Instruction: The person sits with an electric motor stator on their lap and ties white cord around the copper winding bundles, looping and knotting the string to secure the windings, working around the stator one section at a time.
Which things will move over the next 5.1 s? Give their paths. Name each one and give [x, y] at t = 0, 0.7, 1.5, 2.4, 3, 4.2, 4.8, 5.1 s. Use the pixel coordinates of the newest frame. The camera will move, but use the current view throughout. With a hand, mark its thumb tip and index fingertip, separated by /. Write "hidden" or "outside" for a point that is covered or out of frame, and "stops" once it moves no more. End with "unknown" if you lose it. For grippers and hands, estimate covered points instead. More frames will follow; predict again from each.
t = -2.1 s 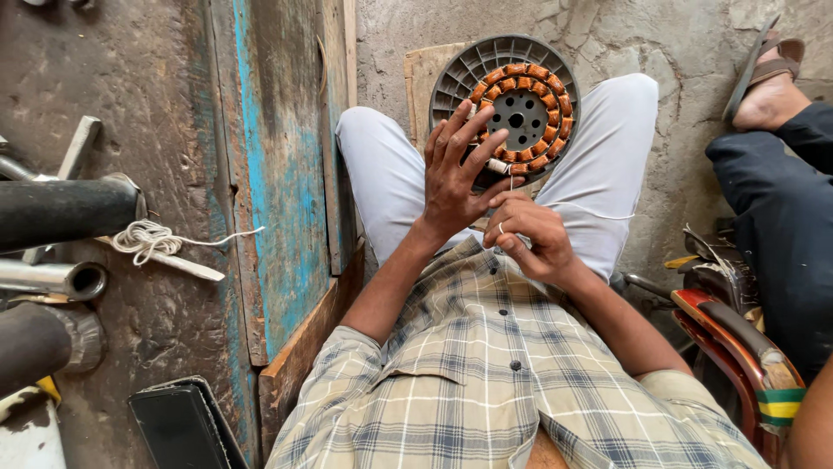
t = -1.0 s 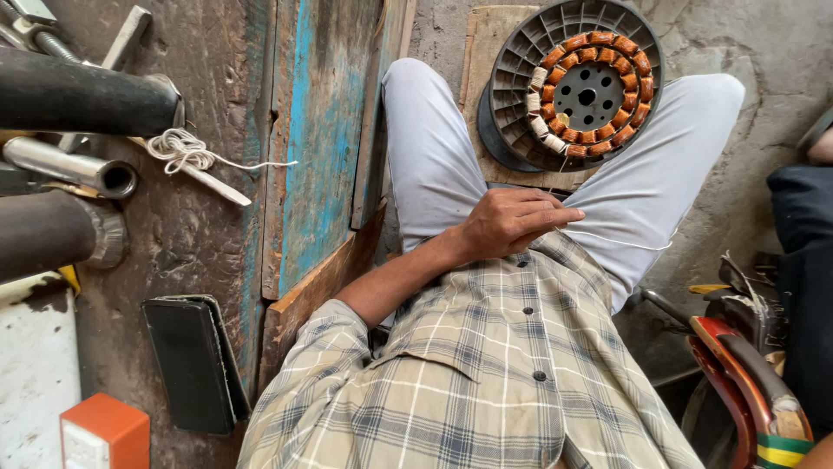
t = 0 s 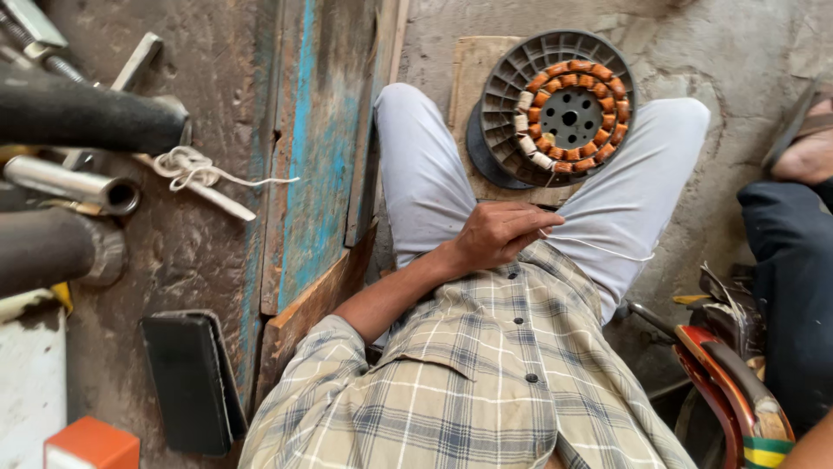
long white binding cord: [557, 237] [550, 233] [537, 224] [511, 182] [528, 188] [533, 183] [532, 189] [528, 199]
left hand: [549, 235]/[562, 220] [540, 224]/[553, 211] [518, 212]/[523, 204] [416, 142]/[432, 145] [544, 254]/[520, 253] [516, 248]/[514, 247] [520, 261]/[496, 252] [525, 242]/[520, 235]
right hand: [673, 229]/[676, 212] [704, 239]/[711, 220] [570, 253]/[562, 249] [577, 219]/[581, 208] [540, 198]/[545, 189] [516, 212]/[519, 204] [511, 221]/[514, 211] [526, 224]/[529, 215]

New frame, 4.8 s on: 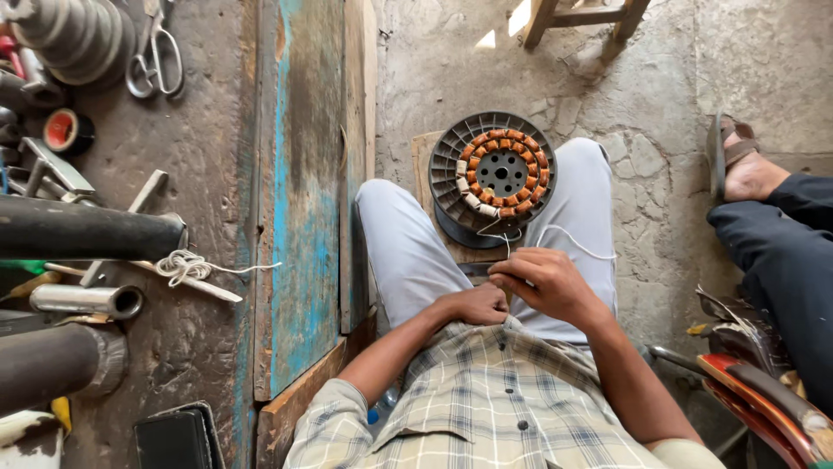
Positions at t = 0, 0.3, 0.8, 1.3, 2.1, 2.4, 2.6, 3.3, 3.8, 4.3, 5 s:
long white binding cord: [508, 248] [509, 258] [503, 281] [523, 264] [501, 257] [470, 222] [520, 251] [496, 239] [482, 229] [454, 215] [505, 253]
left hand: [522, 323]/[497, 319] [518, 301]/[513, 296] [497, 327]/[508, 301] [505, 287]/[500, 246] [474, 264]/[477, 261] [376, 218]/[362, 206] [515, 300]/[508, 253] [461, 253]/[442, 223] [384, 217]/[371, 201] [355, 208]/[350, 199] [481, 276]/[473, 238]
right hand: [497, 281]/[497, 271] [510, 280]/[510, 271] [517, 315]/[515, 300] [533, 284]/[534, 271] [544, 253]/[550, 245] [594, 240]/[600, 237] [527, 284]/[534, 273] [557, 268]/[563, 258] [580, 248]/[586, 240] [585, 223]/[592, 216] [525, 275]/[532, 267]

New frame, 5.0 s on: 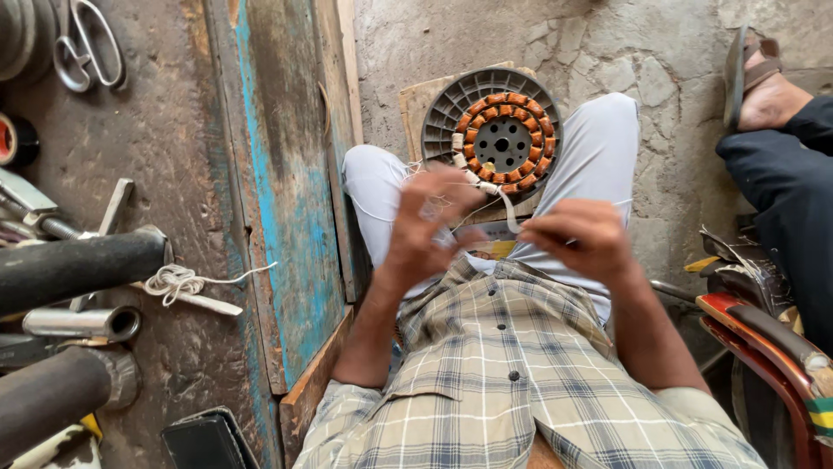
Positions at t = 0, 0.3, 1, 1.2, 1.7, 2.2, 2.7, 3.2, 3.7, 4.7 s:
long white binding cord: [508, 212] [458, 211] [506, 261] [479, 210] [457, 196] [469, 225] [518, 245] [512, 239] [503, 216] [506, 211]
left hand: [483, 237]/[473, 201] [380, 192]/[387, 190] [513, 267]/[515, 249] [388, 195]/[406, 208] [254, 217]/[290, 217] [452, 233]/[455, 214] [502, 255]/[503, 242] [501, 250]/[495, 239] [489, 240]/[487, 233] [500, 219]/[497, 205]
right hand: [527, 232]/[535, 223] [553, 215]/[560, 206] [522, 266]/[529, 253] [561, 225]/[569, 212] [664, 173]/[671, 166] [611, 215]/[617, 212] [538, 256]/[537, 243] [525, 242]/[523, 223] [601, 198]/[605, 174] [553, 198]/[573, 198]

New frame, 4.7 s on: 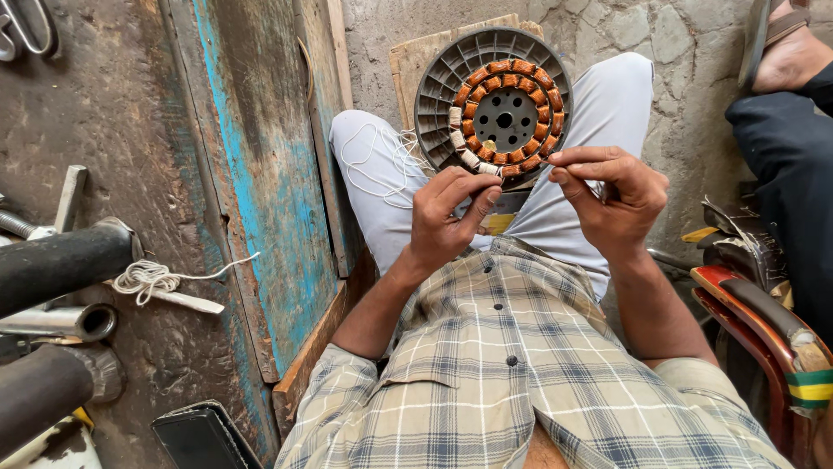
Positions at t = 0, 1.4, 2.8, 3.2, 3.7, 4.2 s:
long white binding cord: [505, 184] [508, 187] [513, 178] [486, 206] [530, 162] [503, 163]
left hand: [499, 193]/[495, 178] [501, 192]/[497, 181] [509, 197]/[500, 185] [520, 275]/[524, 260] [454, 175]/[489, 184] [479, 197]/[494, 199]
right hand: [555, 170]/[576, 170] [549, 172]/[569, 181] [512, 192]/[519, 178] [506, 298]/[488, 249] [767, 140]/[769, 135] [569, 186]/[557, 182]

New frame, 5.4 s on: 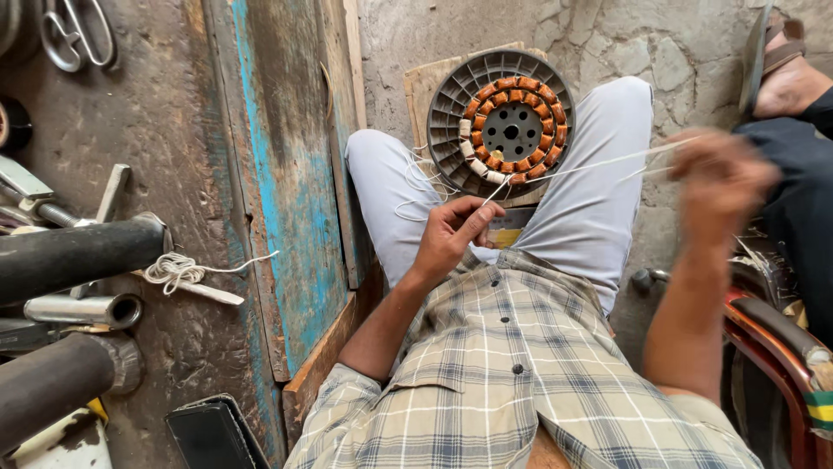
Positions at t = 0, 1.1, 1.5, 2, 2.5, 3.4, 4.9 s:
long white binding cord: [534, 179] [525, 179] [501, 180] [569, 172] [568, 163] [522, 174] [541, 193]
left hand: [488, 213]/[500, 216] [488, 206]/[498, 209] [488, 199]/[498, 201] [483, 197]/[494, 200] [474, 195]/[484, 198] [485, 192]/[498, 191] [517, 189]/[506, 172]
right hand: [705, 141]/[679, 163] [646, 162]/[632, 153] [544, 197]/[550, 165] [736, 124]/[765, 112] [764, 121]/[751, 126] [605, 150]/[621, 135] [537, 219]/[541, 213]

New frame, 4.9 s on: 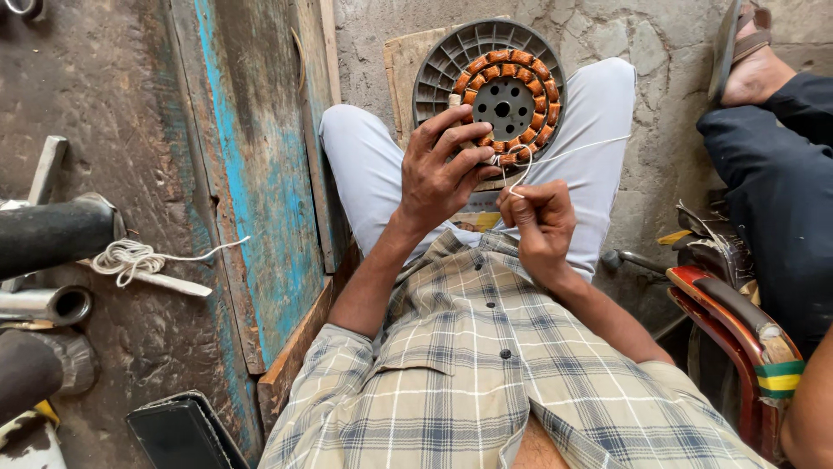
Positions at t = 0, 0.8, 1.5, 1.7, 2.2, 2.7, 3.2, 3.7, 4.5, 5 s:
long white binding cord: [522, 176] [486, 107] [493, 108] [490, 104] [490, 104] [488, 102] [489, 103] [486, 101] [631, 168] [511, 200]
left hand: [498, 171]/[488, 154] [511, 162]/[484, 146] [499, 169]/[494, 159] [500, 172]/[494, 160] [505, 178]/[503, 178] [507, 176]/[503, 170] [503, 171]/[493, 169] [503, 171]/[501, 161] [511, 175]/[501, 164] [503, 171]/[496, 155]
right hand: [516, 202]/[521, 195] [489, 99]/[493, 95] [489, 100]/[498, 96] [490, 99]/[500, 95] [492, 96]/[503, 96] [491, 95]/[503, 95] [491, 97]/[505, 95] [491, 98]/[501, 94] [754, 158]/[747, 164] [505, 231]/[506, 211]

